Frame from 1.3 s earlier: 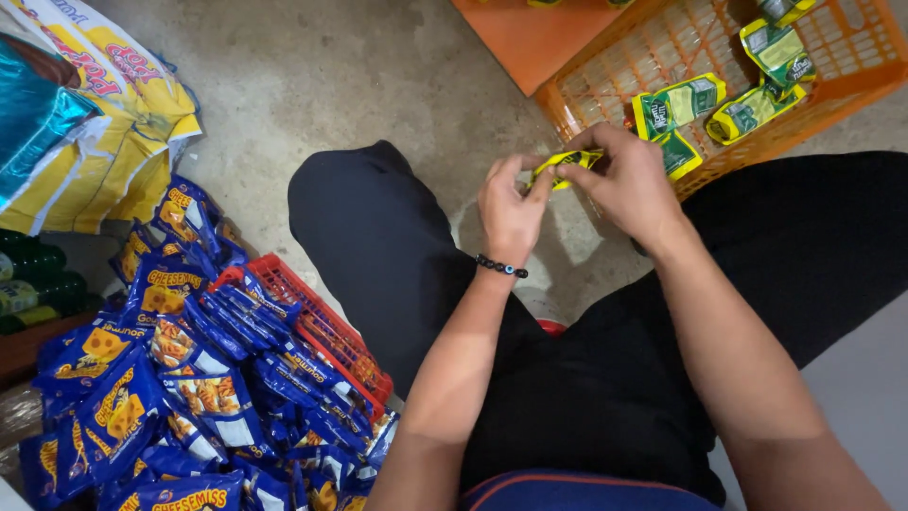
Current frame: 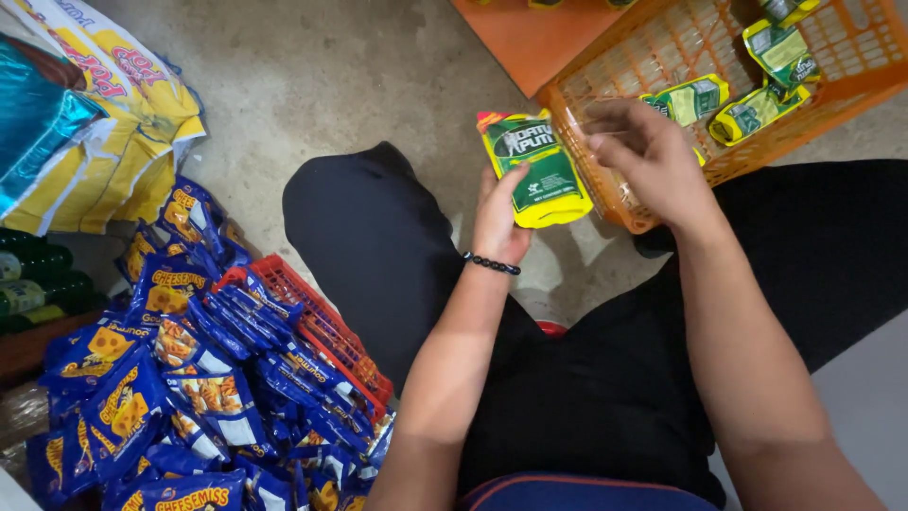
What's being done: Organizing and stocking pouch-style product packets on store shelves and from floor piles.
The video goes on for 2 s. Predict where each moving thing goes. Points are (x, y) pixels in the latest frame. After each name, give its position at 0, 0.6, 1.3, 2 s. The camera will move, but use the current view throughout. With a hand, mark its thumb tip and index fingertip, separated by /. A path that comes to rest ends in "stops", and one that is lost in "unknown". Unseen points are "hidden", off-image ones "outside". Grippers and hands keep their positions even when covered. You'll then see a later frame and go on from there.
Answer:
green and yellow Datu Puti pouch: (536, 169) (564, 166) (566, 189) (561, 177)
left hand: (523, 163)/(517, 141) (557, 174)/(551, 153) (557, 180)/(568, 171) (555, 173)/(556, 157)
right hand: (585, 154)/(580, 125) (585, 135)/(578, 132) (582, 133)/(578, 144) (556, 133)/(561, 135)

